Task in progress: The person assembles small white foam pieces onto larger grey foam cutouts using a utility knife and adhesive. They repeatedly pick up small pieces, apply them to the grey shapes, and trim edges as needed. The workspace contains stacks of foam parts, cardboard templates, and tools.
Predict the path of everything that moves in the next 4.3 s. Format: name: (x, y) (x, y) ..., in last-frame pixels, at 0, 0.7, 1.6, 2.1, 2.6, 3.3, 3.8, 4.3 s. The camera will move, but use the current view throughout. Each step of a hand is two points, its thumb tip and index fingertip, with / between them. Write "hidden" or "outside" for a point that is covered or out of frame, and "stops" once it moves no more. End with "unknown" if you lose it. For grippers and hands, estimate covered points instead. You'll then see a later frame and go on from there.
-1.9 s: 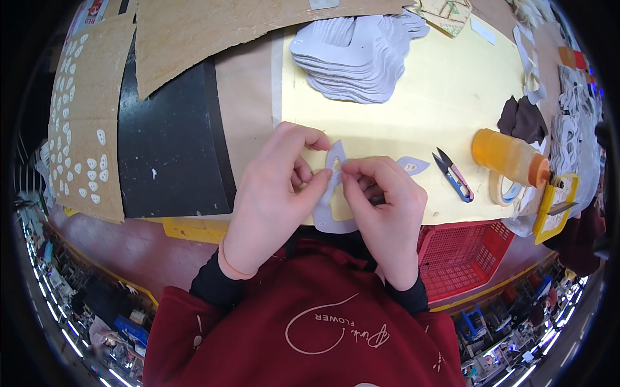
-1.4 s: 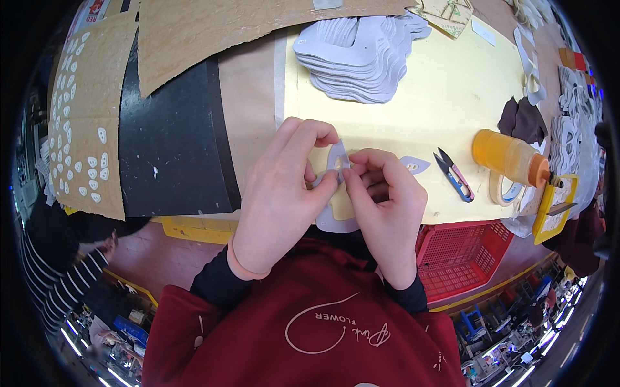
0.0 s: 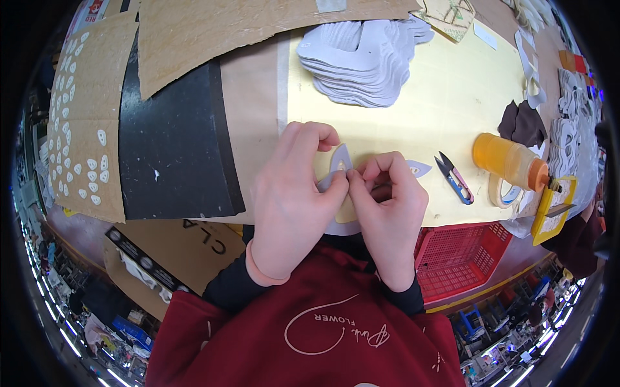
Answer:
grey U-shaped foam cutout: (341, 226) (336, 226) (327, 218) (326, 219) (325, 219) (323, 217) stops
left hand: (335, 172)/(329, 144) (338, 175)/(331, 141) (323, 165)/(329, 127) (323, 165)/(329, 127) (321, 163)/(324, 124) (322, 163)/(326, 118) (319, 165)/(324, 116) (324, 166)/(327, 113)
right hand: (351, 175)/(366, 177) (355, 173)/(368, 170) (349, 159)/(372, 161) (351, 161)/(365, 163) (350, 161)/(357, 164) (342, 154)/(360, 156) (342, 155)/(360, 157) (350, 161)/(360, 164)

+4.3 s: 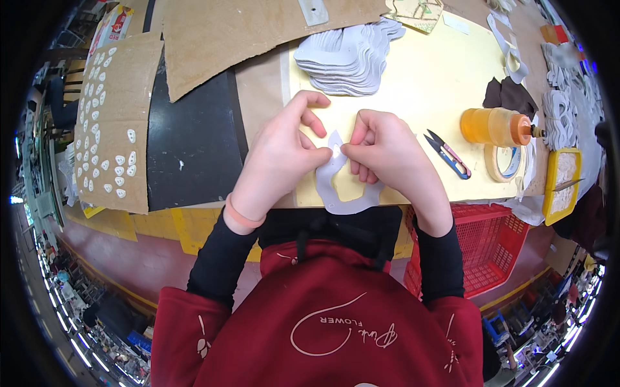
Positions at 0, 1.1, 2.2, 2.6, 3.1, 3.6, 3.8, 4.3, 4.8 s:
grey U-shaped foam cutout: (329, 197) (379, 204) (395, 187) (394, 193) (389, 201) (390, 206) (388, 206) (387, 207) (386, 169)
small white foam piece: (335, 151) hidden (404, 165) (399, 178) (391, 184) (391, 194) (389, 193) (387, 202) hidden
left hand: (327, 155)/(326, 109) (364, 188)/(369, 179) (394, 180)/(385, 176) (394, 187)/(388, 187) (381, 196)/(385, 189) (381, 201)/(387, 198) (382, 204)/(386, 202) (383, 200)/(373, 206) (377, 175)/(373, 164)
right hand: (350, 148)/(359, 150) (378, 188)/(374, 186) (410, 168)/(395, 184) (399, 184)/(391, 197) (394, 191)/(386, 203) (393, 198)/(385, 211) (392, 201)/(379, 209) (388, 204)/(381, 216) (402, 168)/(393, 163)

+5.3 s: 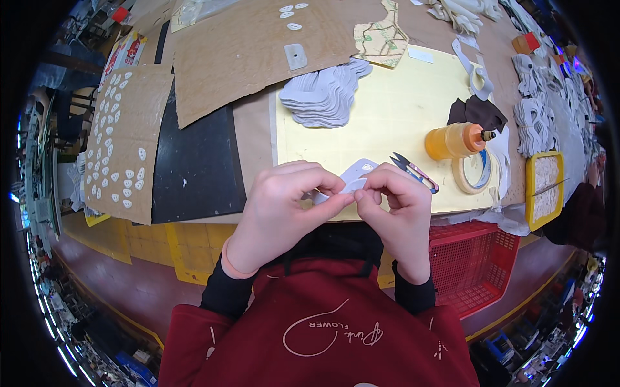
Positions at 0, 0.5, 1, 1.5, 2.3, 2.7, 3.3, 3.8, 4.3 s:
grey U-shaped foam cutout: (353, 181) (351, 183) (350, 182) (350, 188) (350, 188) (351, 185) (346, 186) (309, 188) (292, 175)
small white foam piece: hidden hidden hidden hidden (348, 192) (349, 191) (343, 183) (286, 136) (286, 127)
left hand: (343, 200)/(335, 193) (345, 208)/(338, 199) (346, 190)/(344, 187) (340, 193)/(339, 192) (343, 185)/(337, 187) (344, 193)/(342, 186) (337, 185)/(335, 184) (282, 148)/(278, 133) (268, 159)/(272, 143)
right hand: (354, 194)/(359, 190) (352, 200)/(359, 196) (357, 189)/(352, 186) (351, 196)/(351, 195) (353, 192)/(348, 187) (355, 192)/(351, 186) (348, 190)/(344, 183) (327, 212)/(336, 169) (312, 223)/(300, 203)

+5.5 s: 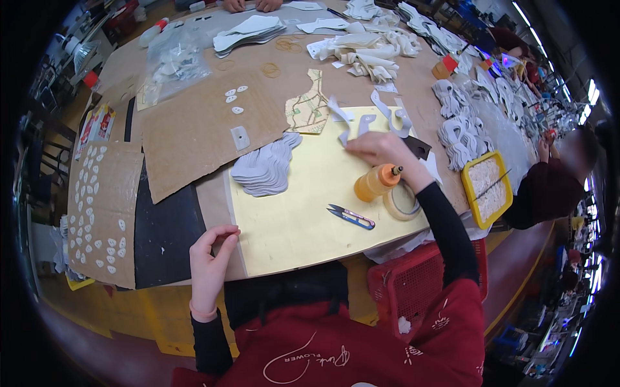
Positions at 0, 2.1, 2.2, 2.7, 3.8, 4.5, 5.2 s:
grey U-shaped foam cutout: hidden hidden hidden hidden (261, 162) (262, 163) (281, 256)
left hand: (232, 236)/(234, 229) (242, 234)/(244, 230) (244, 232)/(245, 228) (252, 218)/(253, 211) (253, 180)/(251, 167) (245, 174)/(246, 166) (270, 248)/(273, 236)
right hand: (358, 149)/(347, 141) (475, 178)/(480, 139) (487, 227)/(503, 190) (430, 339)/(440, 336) (334, 260)/(332, 257) (319, 250)/(316, 244) (294, 242)/(291, 231)

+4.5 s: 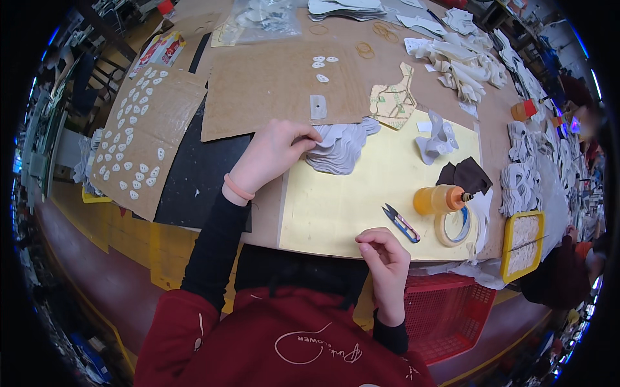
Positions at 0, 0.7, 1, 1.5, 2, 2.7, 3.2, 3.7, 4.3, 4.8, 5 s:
grey U-shaped foam cutout: (333, 138) (320, 238) (319, 232) stops
left hand: (313, 143)/(316, 135) (315, 227)/(321, 216) (325, 73)/(326, 65) (307, 95)/(315, 77) (306, 97)/(313, 78) (307, 93)/(323, 71) (310, 95)/(323, 75) (305, 92)/(309, 79) (309, 88)/(308, 78) (311, 77)/(305, 79) (313, 76)/(307, 75)
right hand: (360, 245)/(359, 239) (337, 228)/(338, 216) (337, 220)/(341, 208) (335, 220)/(338, 213) stops

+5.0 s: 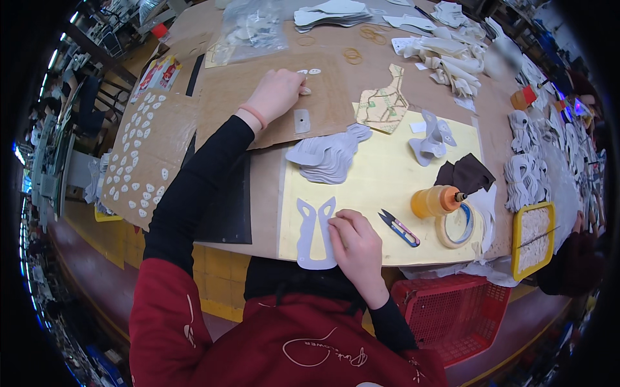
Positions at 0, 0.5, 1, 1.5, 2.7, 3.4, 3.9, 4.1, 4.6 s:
grey U-shaped foam cutout: (317, 239) (310, 236) (317, 250) (323, 247) (322, 256) (321, 255) stops
small white foam piece: (305, 90) (325, 128) (347, 173) (368, 219) (356, 213) stops
yellow tray of white pieces: (534, 239) (534, 239) (534, 239) (534, 239) (534, 239) (528, 235) (532, 247) (537, 232) (493, 134)
left hand: (303, 88)/(297, 87) (283, 77)/(280, 73) (316, 222)/(317, 213) (325, 225)/(326, 208) (337, 229)/(345, 216) (333, 226)/(337, 215) (336, 226)/(340, 214) stops
right hand: (333, 228)/(335, 222) (327, 231)/(329, 223) (327, 229)/(328, 216) (368, 224)/(369, 217) (382, 245)/(388, 235) (524, 262)/(523, 259) (526, 283)/(525, 276) (533, 271)/(531, 263) (506, 169)/(504, 164)

